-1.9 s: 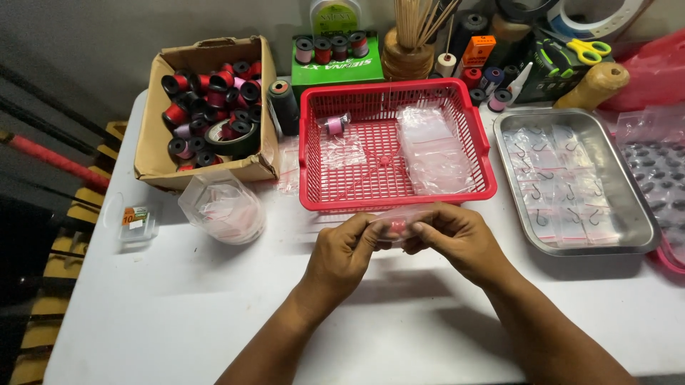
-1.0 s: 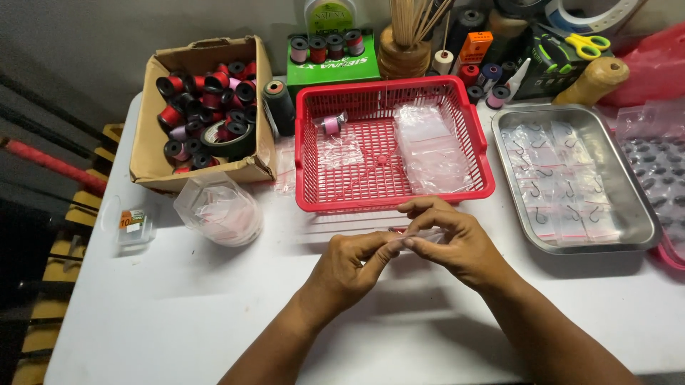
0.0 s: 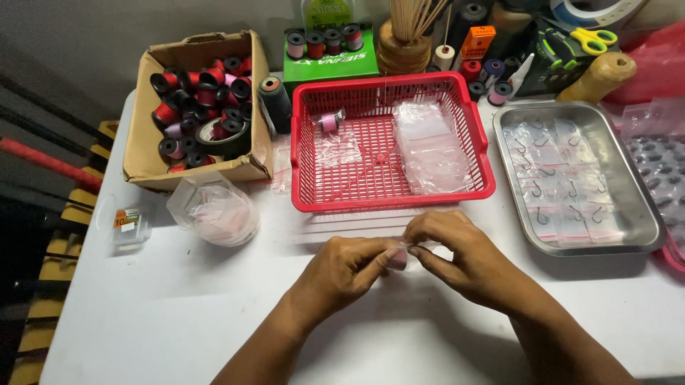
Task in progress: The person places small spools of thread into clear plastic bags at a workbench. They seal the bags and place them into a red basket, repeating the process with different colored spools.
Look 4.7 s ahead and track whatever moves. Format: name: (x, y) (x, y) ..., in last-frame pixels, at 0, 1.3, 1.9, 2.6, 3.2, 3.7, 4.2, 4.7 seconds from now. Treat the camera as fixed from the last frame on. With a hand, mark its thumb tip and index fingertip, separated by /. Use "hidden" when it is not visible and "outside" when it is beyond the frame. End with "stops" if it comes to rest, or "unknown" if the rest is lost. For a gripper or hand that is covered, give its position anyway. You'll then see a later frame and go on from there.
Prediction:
red thread spool in a clear zip bag: (398, 256) (392, 256) (390, 255) (386, 254) (388, 240) stops
left hand: (399, 251)/(409, 254) (390, 243)/(399, 245) (387, 242)/(396, 244) (380, 239)/(392, 241) (368, 226)/(386, 224) (386, 247)/(388, 218) (378, 236)/(381, 229) (379, 236)/(377, 235)
right hand: (410, 251)/(403, 247) (424, 251)/(424, 249) (425, 251)/(425, 250) (427, 251)/(429, 253) (417, 250)/(420, 228) (410, 237)/(406, 236) (416, 230)/(408, 231) (412, 233)/(405, 230)

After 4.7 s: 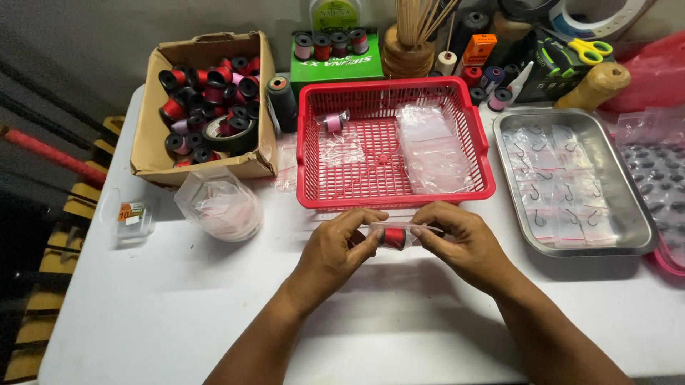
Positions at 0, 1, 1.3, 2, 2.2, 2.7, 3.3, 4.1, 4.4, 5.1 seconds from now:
red thread spool in a clear zip bag: (394, 235) (364, 215) (367, 216) (367, 217) (369, 218) (371, 216) (364, 216) (369, 228) (370, 228) (388, 248)
left hand: (383, 231)/(381, 230) (350, 214)/(351, 212) (352, 214)/(351, 213) (354, 216)/(353, 218) (357, 217)/(356, 217) (356, 217)/(360, 216) (348, 212)/(350, 215) (360, 223)/(362, 226) (360, 222)/(362, 224) (393, 259)/(387, 238)
right hand: (415, 229)/(408, 227) (383, 254)/(387, 253) (384, 254)/(386, 255) (387, 249)/(392, 254) (383, 254)/(384, 253) (391, 256)/(394, 254) (384, 255)/(384, 251) (384, 260)/(383, 255) (391, 270)/(389, 258) (410, 255)/(403, 245)

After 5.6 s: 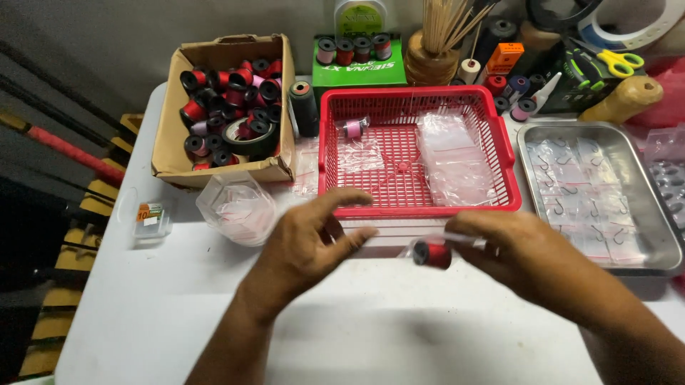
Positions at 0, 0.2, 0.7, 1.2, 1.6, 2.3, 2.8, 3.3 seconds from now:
red thread spool in a clear zip bag: (431, 251) (432, 166) (391, 123) (369, 126) (370, 126) (370, 128) (372, 130) (377, 130)
left hand: (373, 236)/(370, 203) (382, 169)/(378, 163) (364, 153)/(367, 154) (375, 161)/(360, 145) (371, 180)/(356, 155) (367, 159)/(364, 145) (372, 167)/(358, 146) (373, 154)/(368, 150)
right hand: (454, 250)/(450, 243) (448, 161)/(456, 160) (403, 127)/(405, 122) (387, 144)/(381, 144) (385, 154)/(378, 152) (380, 179)/(368, 153) (382, 174)/(367, 149) (405, 153)/(399, 144)

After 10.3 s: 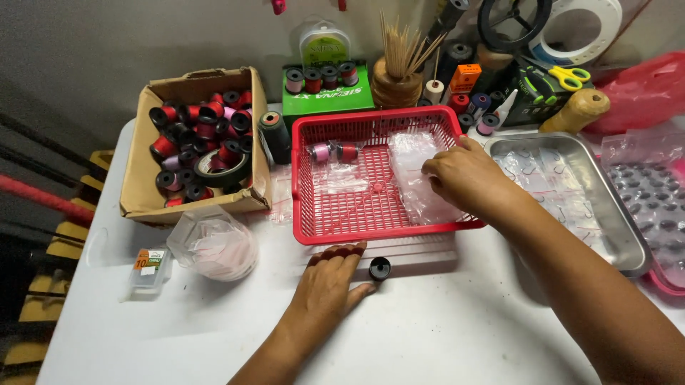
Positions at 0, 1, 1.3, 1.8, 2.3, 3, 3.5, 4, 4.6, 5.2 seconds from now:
empty clear zip bag: (420, 173) (448, 136) (455, 137) (452, 154) (446, 172) (370, 220) (373, 243) (379, 226) (380, 247) (390, 238)
left hand: (373, 288)/(361, 245) (347, 176)/(348, 177) (350, 173)/(350, 174) (345, 174)/(342, 171) (377, 167)/(375, 163) (376, 230)/(364, 233) (379, 246)/(379, 243) (377, 242)/(379, 246) (394, 266)/(402, 249) (382, 254)/(379, 249)
right hand: (436, 178)/(432, 180) (476, 124)/(468, 129) (479, 114)/(470, 132) (461, 125)/(459, 140) (467, 125)/(461, 132) (424, 232)/(439, 204) (389, 270)/(382, 254) (385, 272)/(381, 256) (393, 263)/(406, 233) (405, 257)/(401, 244)

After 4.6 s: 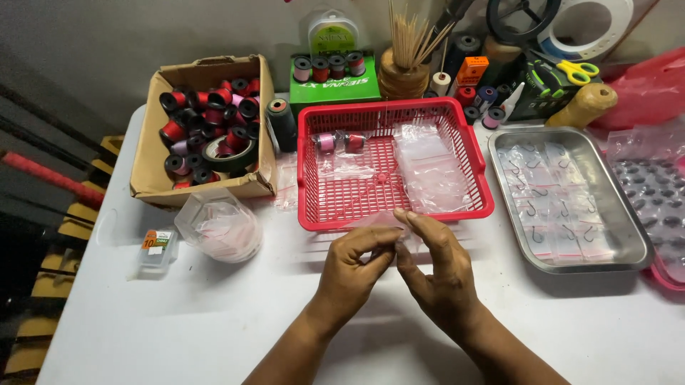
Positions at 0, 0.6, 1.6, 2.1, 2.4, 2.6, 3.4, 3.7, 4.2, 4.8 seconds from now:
empty clear zip bag: (385, 229) (396, 221) (386, 213) (387, 203) (390, 203) (392, 207) (394, 212) (392, 218) (394, 219) (413, 208)
left hand: (398, 251)/(406, 235) (386, 239)/(383, 234) (363, 229)/(357, 225) (370, 230)/(364, 222) (380, 232)/(371, 228) (378, 233)/(372, 228) (372, 230)/(369, 224) (371, 232)/(369, 223) (381, 245)/(374, 226) (351, 222)/(344, 200)
right hand: (397, 248)/(411, 217) (409, 243)/(405, 229) (390, 252)/(385, 241) (376, 270)/(369, 260) (384, 266)/(383, 257) (391, 260)/(385, 246) (389, 270)/(383, 256) (390, 264)/(380, 248) (388, 261)/(387, 257) (412, 253)/(421, 260)

